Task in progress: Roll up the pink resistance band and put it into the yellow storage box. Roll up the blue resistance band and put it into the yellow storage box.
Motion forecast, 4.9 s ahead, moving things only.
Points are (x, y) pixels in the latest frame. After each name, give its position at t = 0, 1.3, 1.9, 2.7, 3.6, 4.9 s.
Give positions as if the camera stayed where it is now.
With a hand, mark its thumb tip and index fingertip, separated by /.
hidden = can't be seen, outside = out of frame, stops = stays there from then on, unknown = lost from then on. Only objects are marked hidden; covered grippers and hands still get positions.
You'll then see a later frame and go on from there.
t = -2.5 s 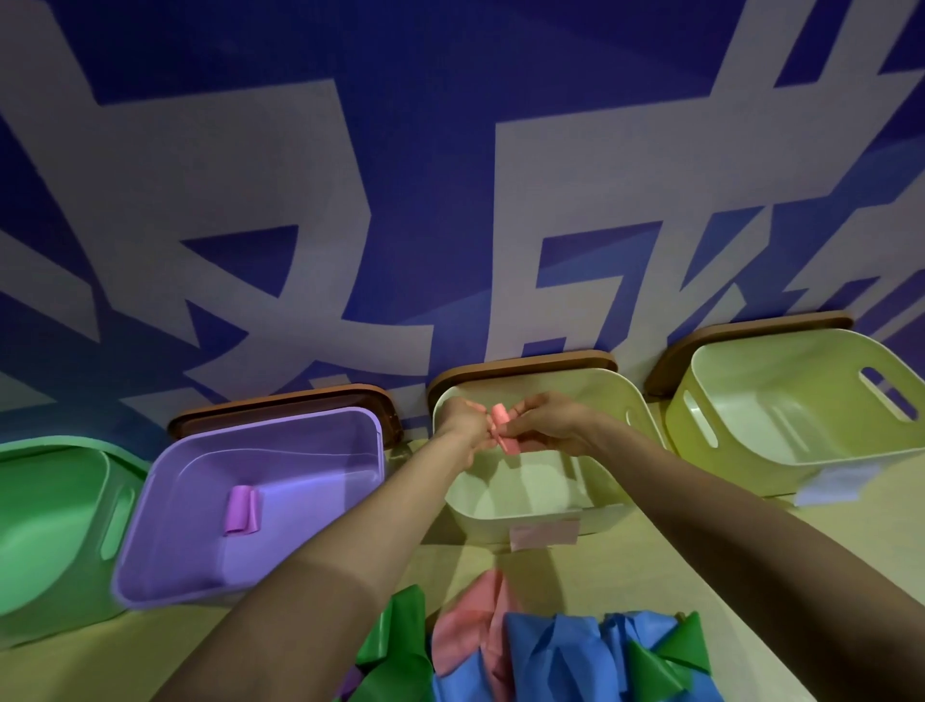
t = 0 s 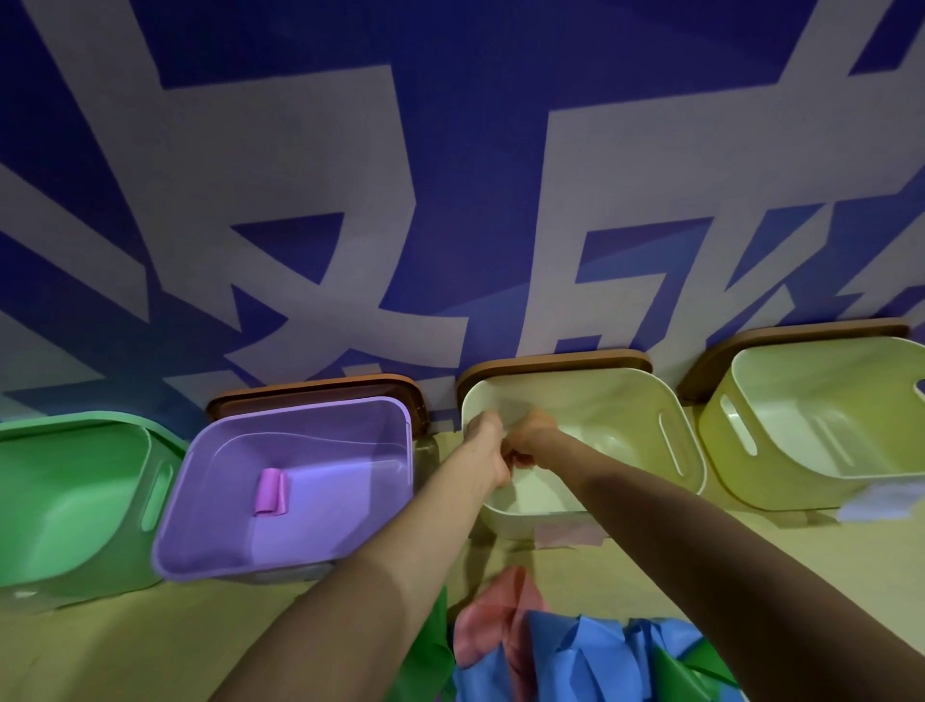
blue resistance band: (584, 659) (584, 659) (584, 659) (584, 659) (589, 678) (418, 607)
left hand: (496, 417)/(508, 428) (500, 404)/(509, 429) (501, 421)/(522, 437) (500, 404)/(519, 423) (431, 686)/(428, 674) (195, 672)/(206, 644)
right hand: (504, 446)/(510, 446) (504, 453)/(510, 458) (512, 455)/(512, 457) (519, 405)/(518, 403) (548, 678)/(548, 673) outside

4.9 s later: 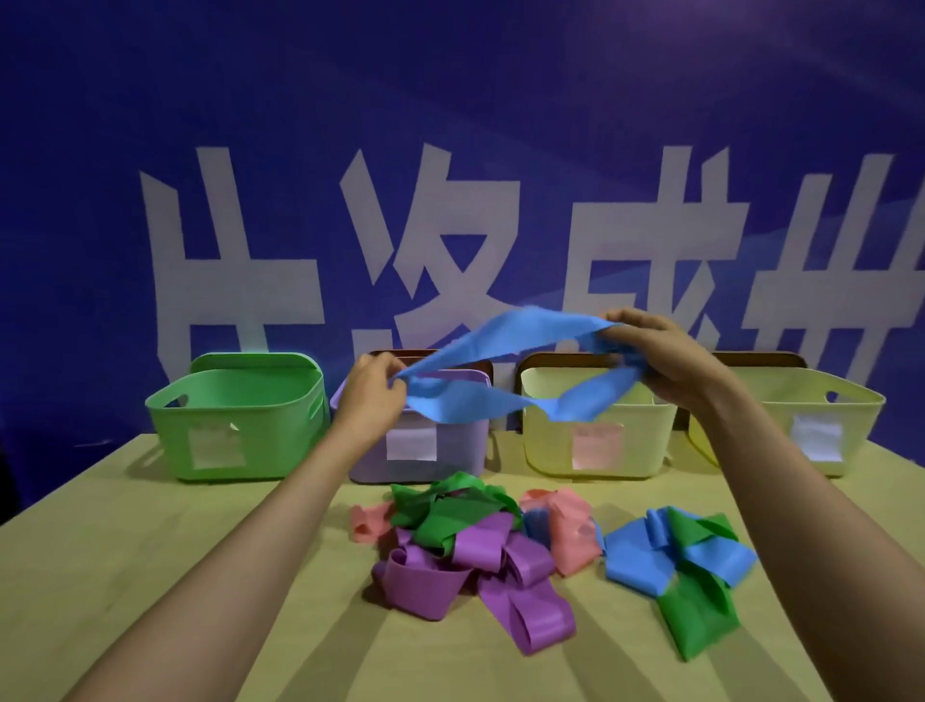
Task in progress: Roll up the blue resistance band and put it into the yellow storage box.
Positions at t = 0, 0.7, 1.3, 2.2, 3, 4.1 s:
blue resistance band: (523, 333) (529, 412) (563, 388) (541, 351) (537, 402) (559, 548)
left hand: (395, 382)/(402, 374) (498, 446)/(477, 410) (530, 377)/(535, 352) (494, 315)/(512, 312) (551, 300)/(532, 282) (550, 486)/(565, 504)
right hand: (597, 331)/(594, 330) (574, 332)/(557, 334) (610, 313)/(584, 322) (589, 382)/(609, 383) (551, 276)/(544, 273) (546, 374)/(538, 373)

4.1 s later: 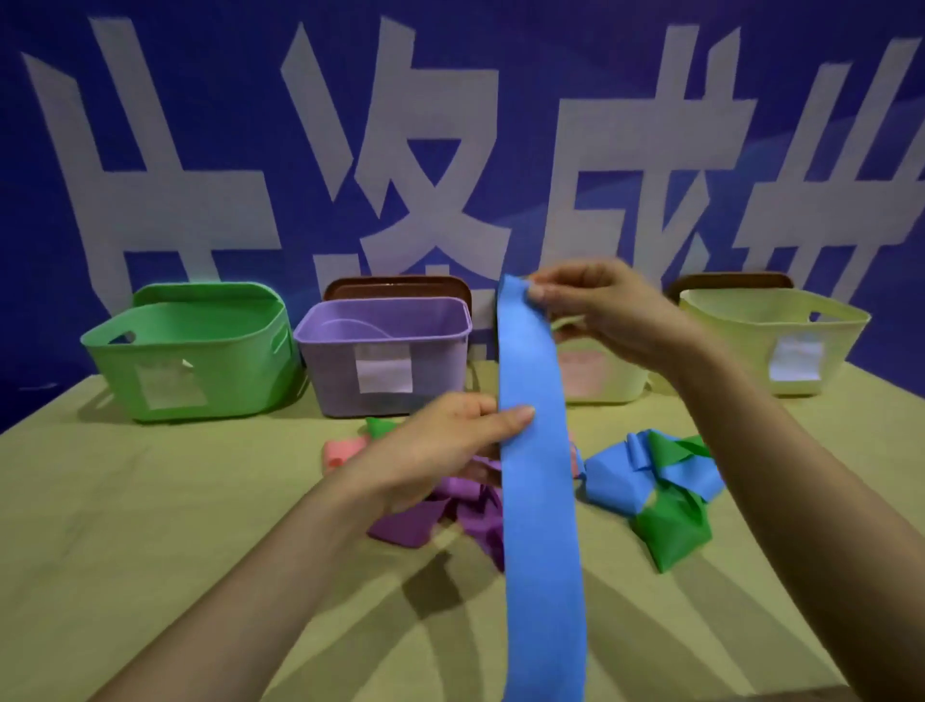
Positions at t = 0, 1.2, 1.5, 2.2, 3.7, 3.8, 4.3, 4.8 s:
blue resistance band: (539, 478) (510, 545) stops
left hand: (531, 416)/(547, 434) (496, 430)/(499, 418) (493, 429)/(503, 415) (493, 421)/(498, 416) (501, 435)/(505, 427) (500, 436)/(503, 422) (494, 427)/(500, 425) (501, 438)/(508, 431)
right hand: (527, 294)/(518, 293) (509, 424)/(504, 411) (514, 416)/(500, 410) (510, 420)/(504, 408) (512, 425)/(507, 414) (510, 429)/(506, 416) (507, 432)/(500, 417) (511, 432)/(507, 423)

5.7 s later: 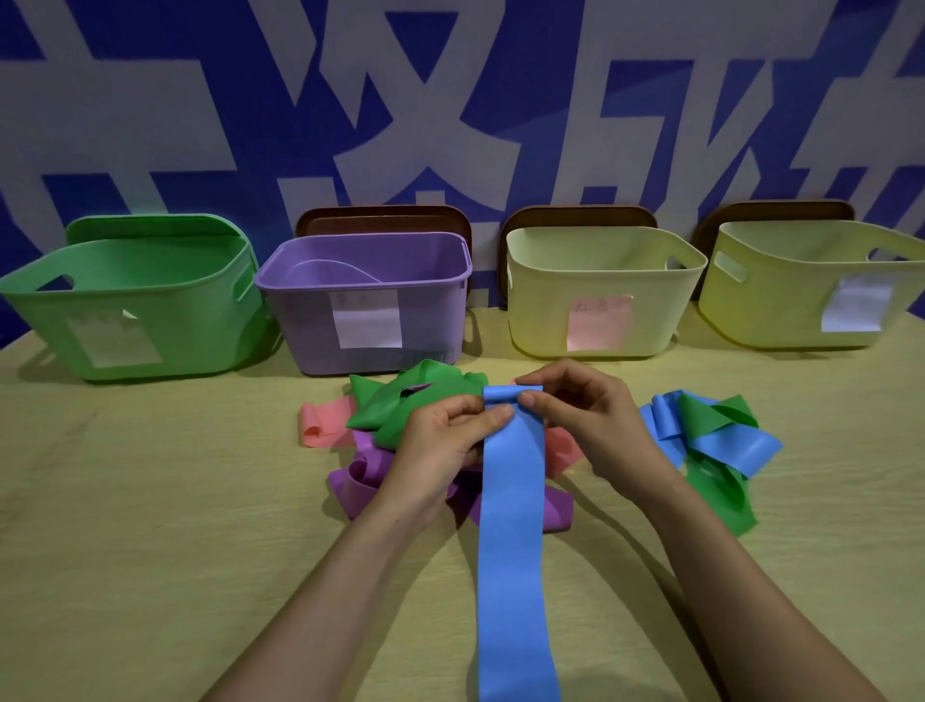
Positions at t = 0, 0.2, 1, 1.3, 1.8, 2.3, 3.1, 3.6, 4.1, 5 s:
blue resistance band: (513, 528) (511, 527) (516, 525) (518, 514) (516, 509) (524, 494) (526, 488) (523, 472) (520, 469) (519, 451)

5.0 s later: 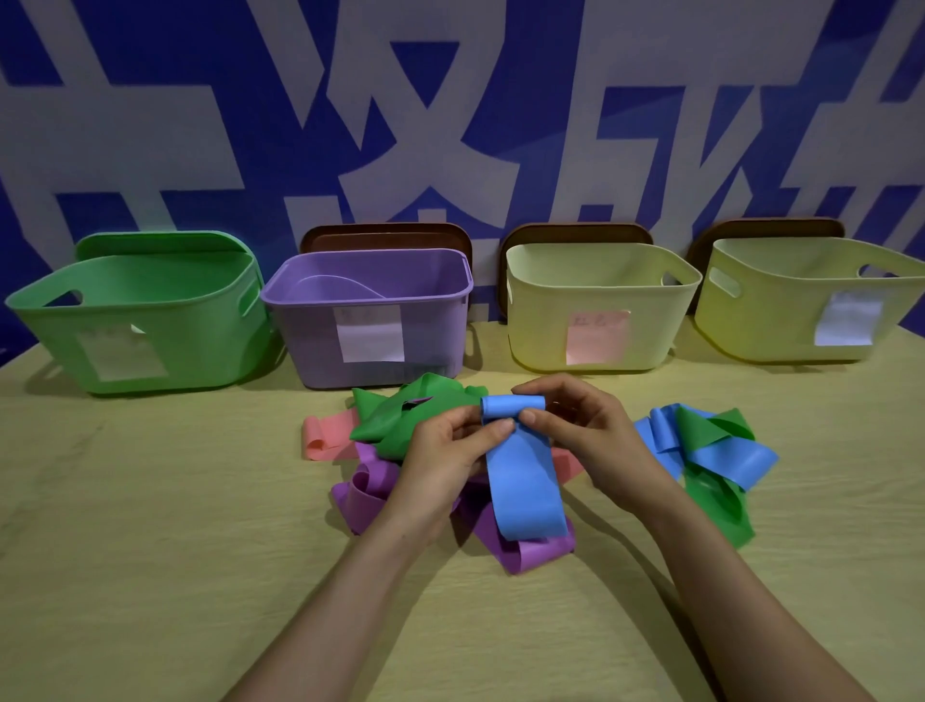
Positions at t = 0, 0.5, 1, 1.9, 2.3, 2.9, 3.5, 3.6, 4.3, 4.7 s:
blue resistance band: (520, 463) (519, 459) (521, 434) (521, 433) (517, 437) (515, 442) (513, 442) (517, 439) (518, 430) (515, 428)
left hand: (513, 425)/(511, 405) (512, 409)/(511, 403) (505, 416)/(494, 411) (504, 409)/(504, 405) (506, 421)/(492, 412) (503, 427)/(502, 405) (504, 416)/(506, 396) (503, 423)/(504, 396) (517, 438)/(513, 421) (510, 410)/(514, 408)
right hand: (525, 415)/(516, 396) (517, 425)/(514, 396) (533, 393)/(528, 391) (539, 390)/(525, 388) (533, 398)/(523, 394) (518, 422)/(513, 392) (516, 438)/(510, 404) (513, 428)/(509, 406) (523, 417)/(522, 398) (519, 434)/(522, 410)

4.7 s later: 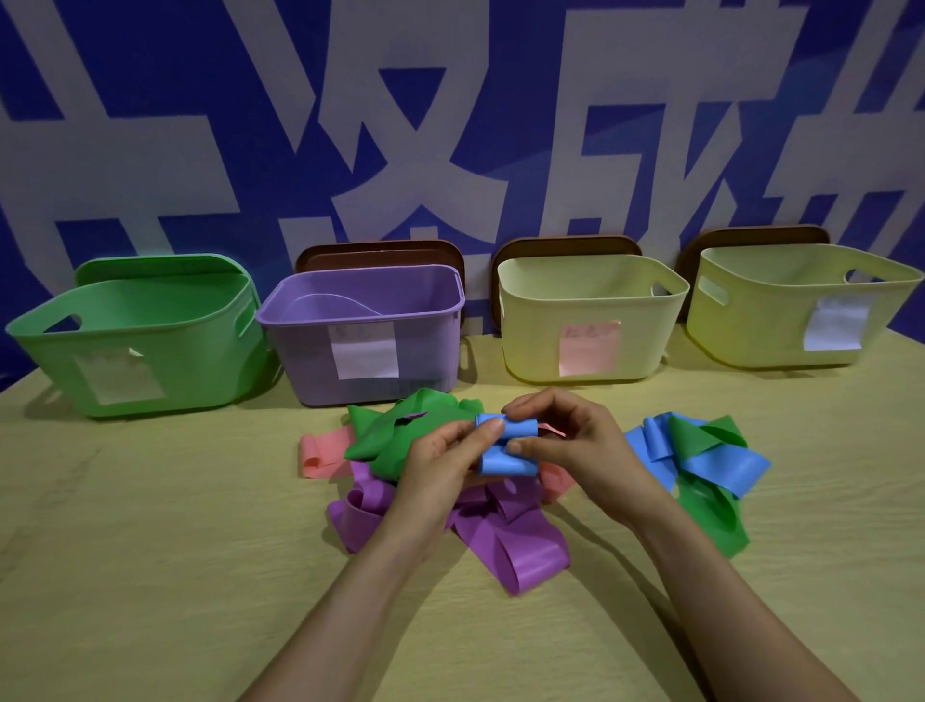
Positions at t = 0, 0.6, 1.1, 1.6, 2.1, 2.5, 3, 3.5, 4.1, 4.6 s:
blue resistance band: (507, 441) (507, 423) (502, 425) (510, 414) (502, 415) (506, 407) (552, 215) (742, 161) (788, 229) (725, 313)
left hand: (501, 423)/(506, 421) (501, 431)/(500, 423) (507, 436)/(496, 404) (498, 428)/(497, 399) (497, 443)/(494, 418) (497, 430)/(499, 406) (536, 241)/(540, 223) (733, 174)/(728, 172) (770, 209)/(755, 237) (726, 263)/(716, 293)
right hand: (511, 447)/(514, 423) (515, 417)/(509, 417) (502, 442)/(517, 419) (510, 438)/(525, 398) (511, 439)/(512, 399) (507, 422)/(518, 393) (545, 214)/(566, 195) (738, 149)/(749, 150) (778, 226)/(792, 221) (709, 318)/(718, 323)

